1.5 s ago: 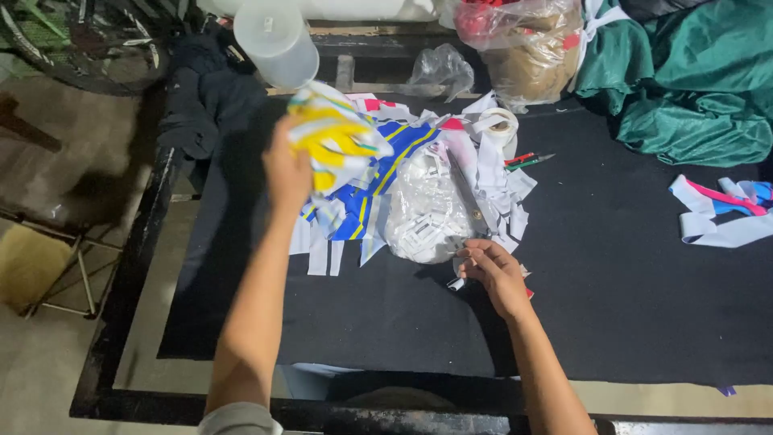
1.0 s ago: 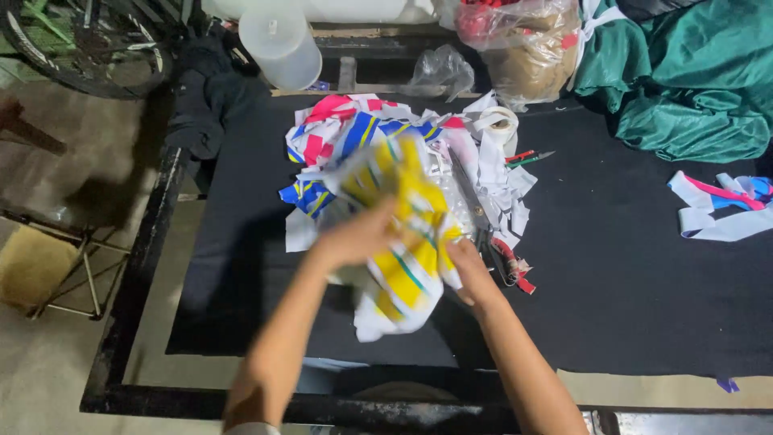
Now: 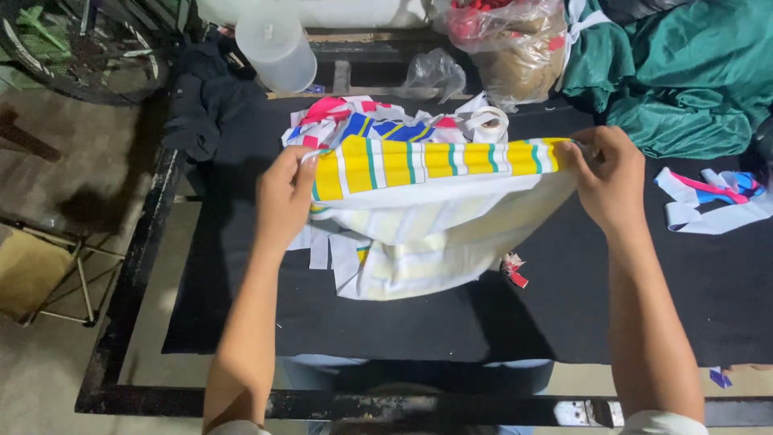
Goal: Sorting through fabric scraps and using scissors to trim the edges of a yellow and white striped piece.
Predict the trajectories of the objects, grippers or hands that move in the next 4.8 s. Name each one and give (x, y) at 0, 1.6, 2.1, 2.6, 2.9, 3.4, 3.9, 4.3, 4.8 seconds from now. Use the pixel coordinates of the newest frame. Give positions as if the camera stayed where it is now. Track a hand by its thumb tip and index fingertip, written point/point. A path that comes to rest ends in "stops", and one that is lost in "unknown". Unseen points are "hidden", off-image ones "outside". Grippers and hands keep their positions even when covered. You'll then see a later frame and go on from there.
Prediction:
yellow and white striped fabric piece: (435, 205) (468, 229) (462, 182) (450, 98) (404, 190) (399, 196) (397, 236) (391, 262) (404, 186)
left hand: (319, 162)/(318, 157) (324, 223)/(306, 212) unknown
right hand: (565, 143)/(570, 148) (637, 176)/(646, 161) unknown

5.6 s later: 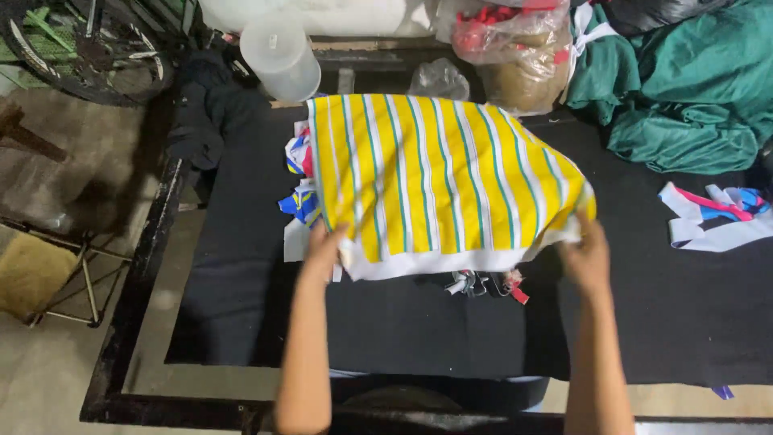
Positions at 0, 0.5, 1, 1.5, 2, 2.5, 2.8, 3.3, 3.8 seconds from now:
yellow and white striped fabric piece: (441, 184) (453, 190) stops
left hand: (353, 220)/(343, 210) (375, 250)/(365, 231) (373, 242)/(372, 239) (364, 237)/(373, 236) (354, 235)/(373, 232) (353, 240)/(371, 231) (382, 251)/(376, 225) (387, 248)/(370, 224) (379, 244)/(362, 220)
right hand: (555, 239)/(576, 211) (590, 244)/(643, 225) (544, 256)/(543, 241) (561, 247)/(554, 238) stops

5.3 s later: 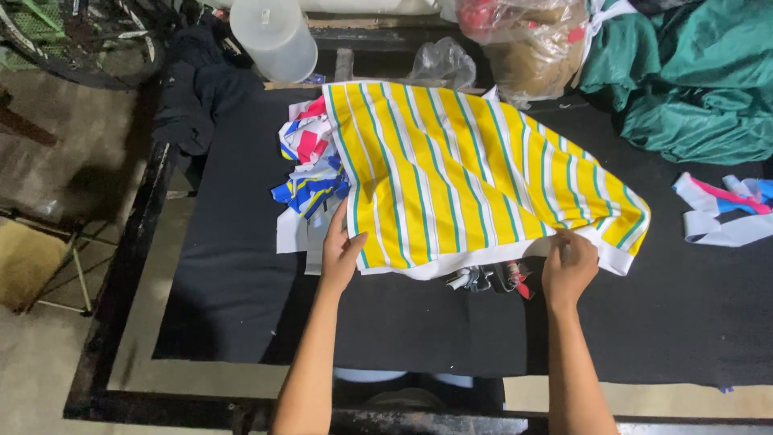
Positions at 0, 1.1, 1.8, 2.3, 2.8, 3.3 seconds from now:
yellow and white striped fabric piece: (465, 181) (463, 178) (463, 180) (462, 178) (452, 185) (432, 178)
left hand: (368, 227)/(350, 195) (372, 237)/(350, 194) (372, 243)/(344, 193) (367, 236)/(344, 193) (290, 238)/(257, 209) (422, 233)/(414, 186)
right hand: (560, 239)/(558, 232) (562, 238)/(559, 228) (500, 278)/(508, 281) (487, 281)/(498, 265) (544, 263)/(579, 253) (525, 238)/(517, 230)

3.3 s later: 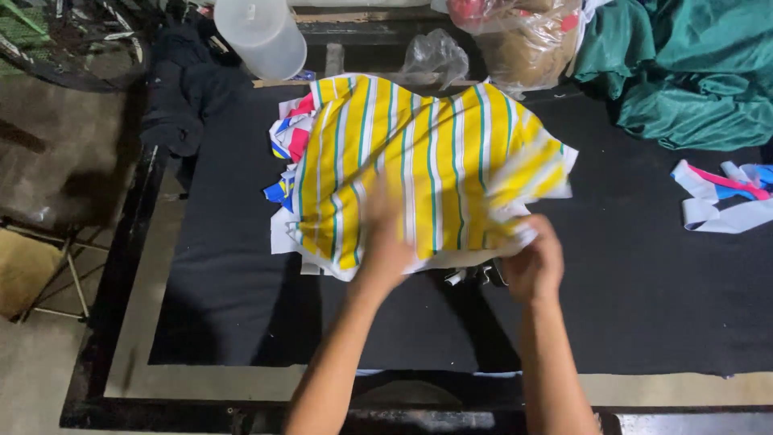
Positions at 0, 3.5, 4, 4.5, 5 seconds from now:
yellow and white striped fabric piece: (425, 175) (475, 136) (469, 146) (473, 162) (471, 192)
left hand: (416, 232)/(406, 184) outside outside/(248, 14) (254, 7)/(233, 43) (305, 98)/(298, 81)

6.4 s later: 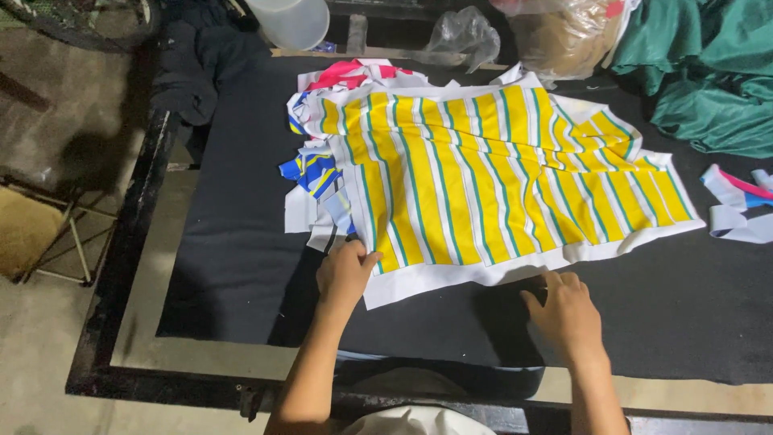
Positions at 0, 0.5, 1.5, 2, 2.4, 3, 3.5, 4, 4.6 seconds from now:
yellow and white striped fabric piece: (489, 184) (494, 180) (475, 148) (460, 163) (461, 162) (463, 155) (469, 149) stops
large tailor's scissors with cloth-wrapped handles: hidden hidden (509, 226) (501, 235) (522, 244) (518, 292) (453, 313) (442, 320) (436, 298)
left hand: (382, 253)/(369, 262) (366, 222)/(376, 217) (368, 153)/(356, 145) (371, 195)/(348, 207) (369, 206)/(379, 210) (396, 169)/(379, 171) (379, 168)/(374, 167) (377, 161)/(374, 166) (402, 176)/(391, 165)
right hand: (522, 294)/(540, 284) (524, 287)/(532, 283) (591, 177)/(599, 169) (498, 257)/(513, 236) (531, 268)/(532, 244) (543, 361)/(494, 314) (473, 372)/(434, 342) (440, 336)/(447, 354) (430, 346)/(426, 315)

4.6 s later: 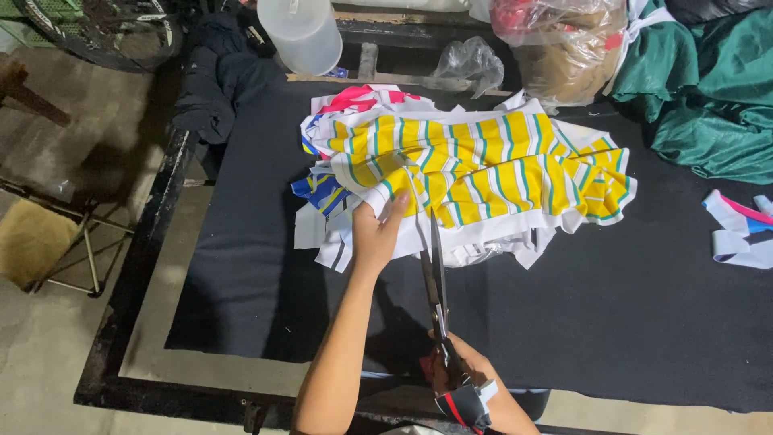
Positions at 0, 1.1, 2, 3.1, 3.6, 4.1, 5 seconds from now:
large tailor's scissors with cloth-wrapped handles: (440, 317) (437, 295) (450, 294) stops
left hand: (409, 197)/(398, 186) (402, 194)/(390, 186) (418, 195)/(412, 179) (411, 194)/(401, 182) (407, 194)/(399, 181) stops
right hand: (433, 365)/(430, 333) (436, 346)/(417, 304) (458, 356)/(437, 310) (450, 354)/(441, 317) (442, 352)/(440, 322) (440, 348)/(439, 324) (439, 346)/(439, 323)

